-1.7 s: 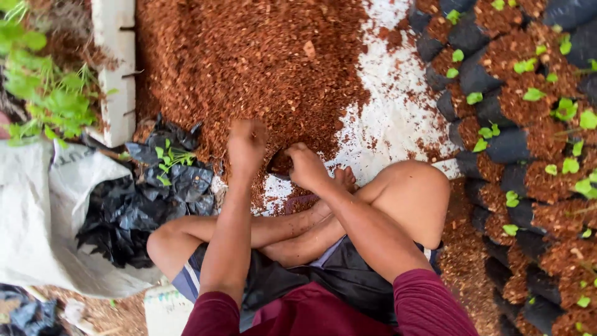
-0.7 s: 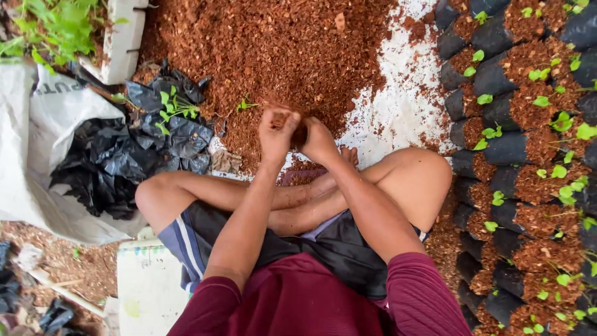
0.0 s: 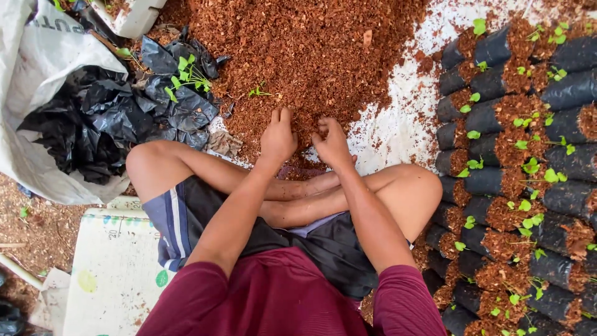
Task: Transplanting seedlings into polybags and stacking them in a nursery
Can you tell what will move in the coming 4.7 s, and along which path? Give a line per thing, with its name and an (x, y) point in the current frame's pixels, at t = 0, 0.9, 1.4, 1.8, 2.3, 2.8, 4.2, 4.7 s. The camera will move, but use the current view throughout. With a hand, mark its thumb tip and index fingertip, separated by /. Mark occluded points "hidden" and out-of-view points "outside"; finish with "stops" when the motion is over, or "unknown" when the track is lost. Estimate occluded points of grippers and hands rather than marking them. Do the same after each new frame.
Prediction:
black polybag of soil: (305, 147) (303, 142) (302, 138) (302, 138) (305, 147) (314, 150) (274, 154) (274, 154)
small green seedling: (259, 92) (259, 92) (259, 92) (259, 92) (259, 92) (259, 92) (279, 117) (269, 122)
left hand: (290, 138)/(292, 122) (296, 134)/(294, 132) (275, 136)/(278, 112) (297, 114)/(311, 82) (292, 138)/(302, 124) (316, 163)/(314, 132) (274, 127)/(273, 117) (275, 129)/(274, 125)
right hand: (312, 137)/(320, 122) (308, 137)/(312, 130) (324, 129)/(334, 116) (312, 118)/(317, 94) (315, 140)/(309, 121) (323, 138)/(325, 121) (295, 115)/(295, 112) (285, 136)/(284, 123)

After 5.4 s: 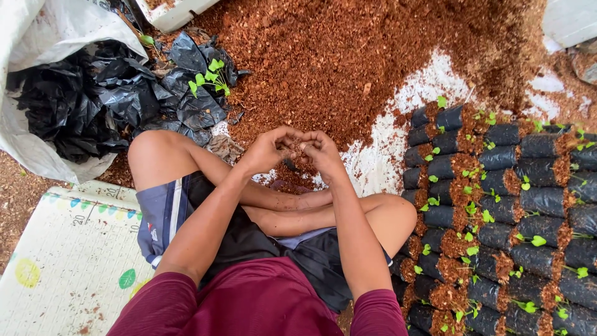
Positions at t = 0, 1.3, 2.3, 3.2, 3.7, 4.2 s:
left hand: (295, 156)/(301, 139) (299, 158)/(300, 154) (280, 136)/(295, 123) (283, 161)/(291, 158) (302, 156)/(309, 146) (294, 145)/(298, 144)
right hand: (303, 147)/(303, 139) (305, 168)/(308, 154) (299, 167)/(306, 153) (305, 156)/(302, 144) (309, 147)/(307, 139) (300, 160)/(304, 150)

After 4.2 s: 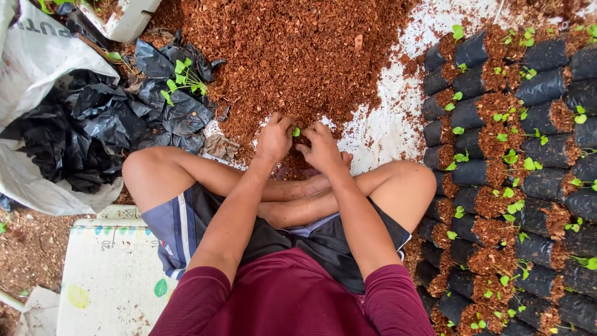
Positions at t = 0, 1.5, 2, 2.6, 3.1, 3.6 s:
black polybag of soil: (296, 152) (408, 137) outside outside outside outside
small green seedling: (296, 133) (428, 141) outside outside outside outside
left hand: (290, 129)/(295, 127) (264, 120)/(264, 112) (281, 129)/(281, 121) (281, 137)/(282, 128) (284, 143)/(285, 135) (281, 145)/(284, 136)
right hand: (298, 147)/(301, 134) (422, 156)/(423, 160) outside outside outside outside

